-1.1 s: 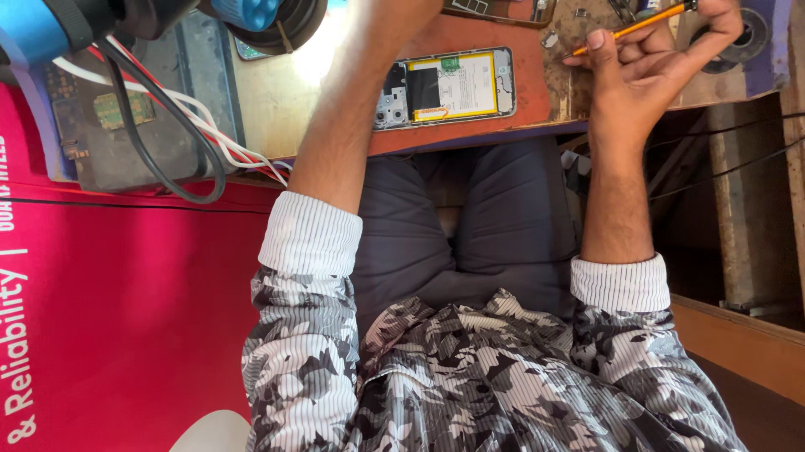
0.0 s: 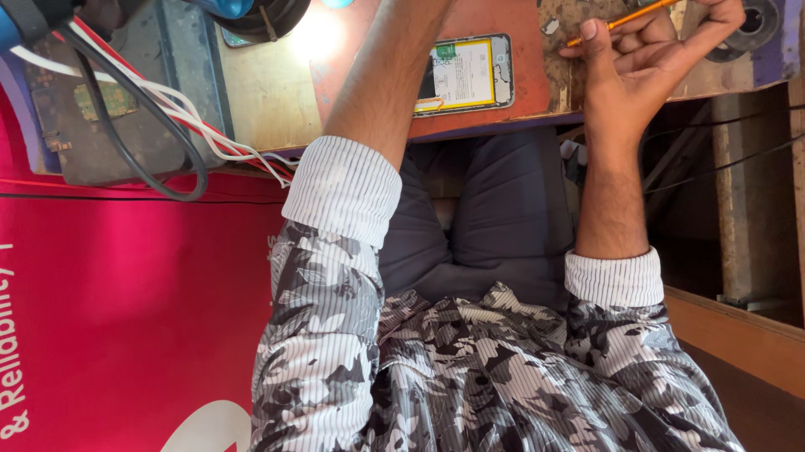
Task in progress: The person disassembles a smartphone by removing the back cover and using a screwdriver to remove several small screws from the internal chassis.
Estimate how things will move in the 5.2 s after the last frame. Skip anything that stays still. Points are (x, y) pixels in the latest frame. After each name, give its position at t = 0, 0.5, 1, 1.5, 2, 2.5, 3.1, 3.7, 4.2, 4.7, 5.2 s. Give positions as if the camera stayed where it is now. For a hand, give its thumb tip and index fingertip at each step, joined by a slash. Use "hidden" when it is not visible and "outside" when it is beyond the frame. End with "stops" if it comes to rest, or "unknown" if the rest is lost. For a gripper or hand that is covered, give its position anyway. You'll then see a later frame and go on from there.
orange precision screwdriver: (625, 20) (622, 23) (615, 24) (569, 141) (511, 219) (503, 217) (544, 48) (542, 46) (540, 37) (530, 34) (535, 30)
right hand: (594, 31)/(717, 3) (587, 28)/(687, 1) (580, 30)/(690, 8) (536, 153)/(637, 126) (483, 217)/(548, 217) (485, 208)/(523, 225) (542, 56)/(588, 28) (527, 59)/(572, 35) (529, 54)/(585, 0) (515, 54)/outside (512, 55)/outside

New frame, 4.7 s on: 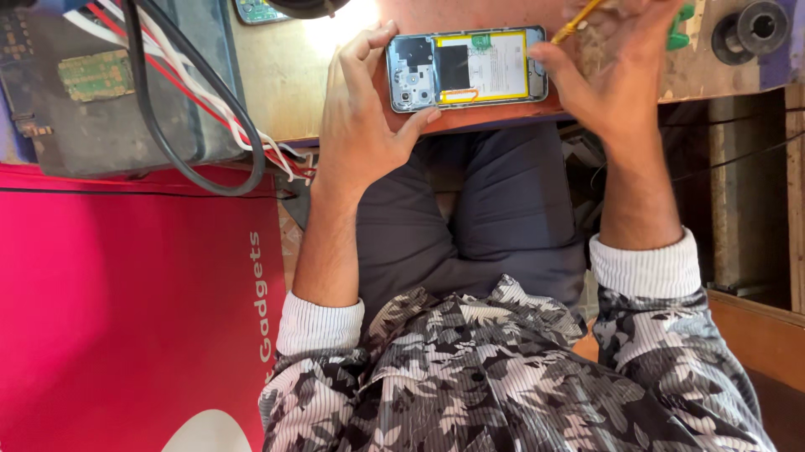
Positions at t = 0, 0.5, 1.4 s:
right hand: (558, 39)/outside (556, 40)/outside outside

